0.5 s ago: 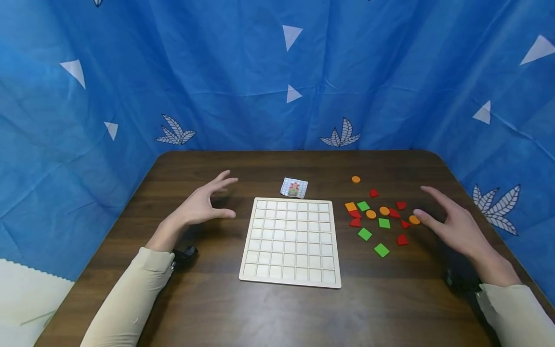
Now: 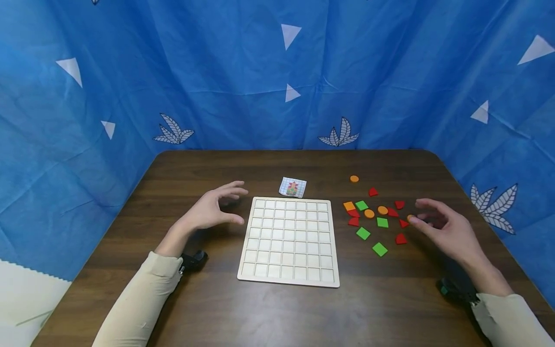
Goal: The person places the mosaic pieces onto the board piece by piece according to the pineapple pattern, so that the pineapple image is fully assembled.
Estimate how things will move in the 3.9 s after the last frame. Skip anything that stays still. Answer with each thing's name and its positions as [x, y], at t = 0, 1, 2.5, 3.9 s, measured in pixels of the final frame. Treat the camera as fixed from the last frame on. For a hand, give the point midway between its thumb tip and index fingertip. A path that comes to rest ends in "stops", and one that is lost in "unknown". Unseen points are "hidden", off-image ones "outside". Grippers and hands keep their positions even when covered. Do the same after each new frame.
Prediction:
left hand: [243, 208] [252, 229] stops
right hand: [418, 212] [405, 227] [402, 229] [406, 226]

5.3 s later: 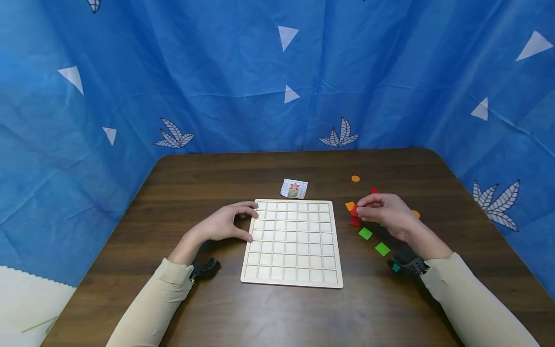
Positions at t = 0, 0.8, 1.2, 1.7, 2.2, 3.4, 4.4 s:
red triangle piece: [355, 210] [312, 209] [295, 213] [292, 215] stops
right hand: [357, 209] [315, 209] [297, 211] [293, 215] [292, 215] [292, 220] [328, 221]

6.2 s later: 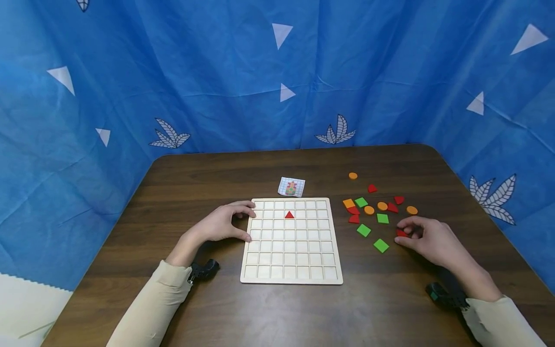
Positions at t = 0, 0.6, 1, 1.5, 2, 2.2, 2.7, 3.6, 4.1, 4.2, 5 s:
red quarter-circle piece: [401, 233] [402, 235] [401, 231] [382, 224] [346, 213] [330, 211] [302, 211] [281, 221] [277, 224] stops
right hand: [399, 237] [400, 237] [399, 232] [382, 227] [345, 218] [329, 214] [300, 215] [276, 225] stops

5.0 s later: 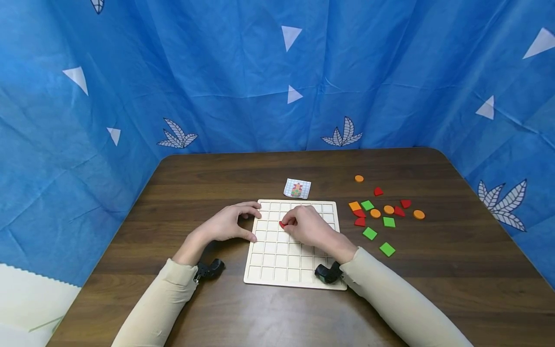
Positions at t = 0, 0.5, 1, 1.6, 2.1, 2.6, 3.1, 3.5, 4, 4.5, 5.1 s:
right hand: [283, 229] [286, 228] [308, 229] [348, 226] [383, 220] [374, 212] [358, 202] [355, 204] [353, 203] [353, 203] [349, 202]

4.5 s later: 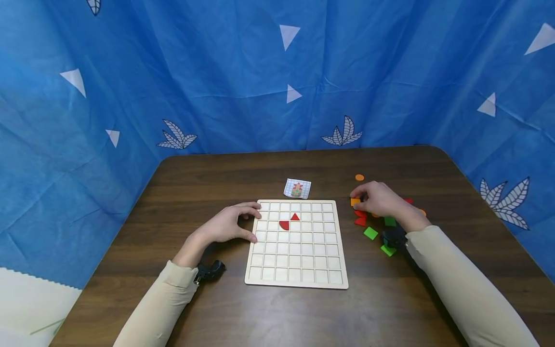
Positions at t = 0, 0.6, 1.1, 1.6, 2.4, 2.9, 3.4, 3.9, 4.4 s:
orange square piece: [356, 201] [351, 197] [336, 200] [318, 207] [296, 219] [296, 225] stops
right hand: [353, 203] [349, 201] [334, 203] [315, 210] [295, 222] [294, 227] [294, 229] [294, 228] [301, 226]

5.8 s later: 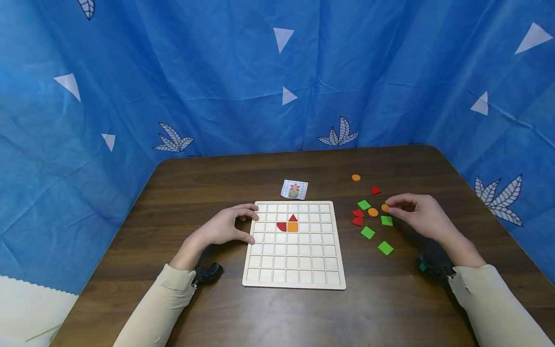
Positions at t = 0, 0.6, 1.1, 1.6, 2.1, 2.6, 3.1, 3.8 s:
red quarter-circle piece: [396, 209] [396, 209] [398, 209] [398, 211] [399, 214] [396, 212] [382, 212] [340, 214]
right hand: [390, 209] [394, 211] [394, 210] [394, 213] [398, 216] [397, 209] [384, 209] [342, 211]

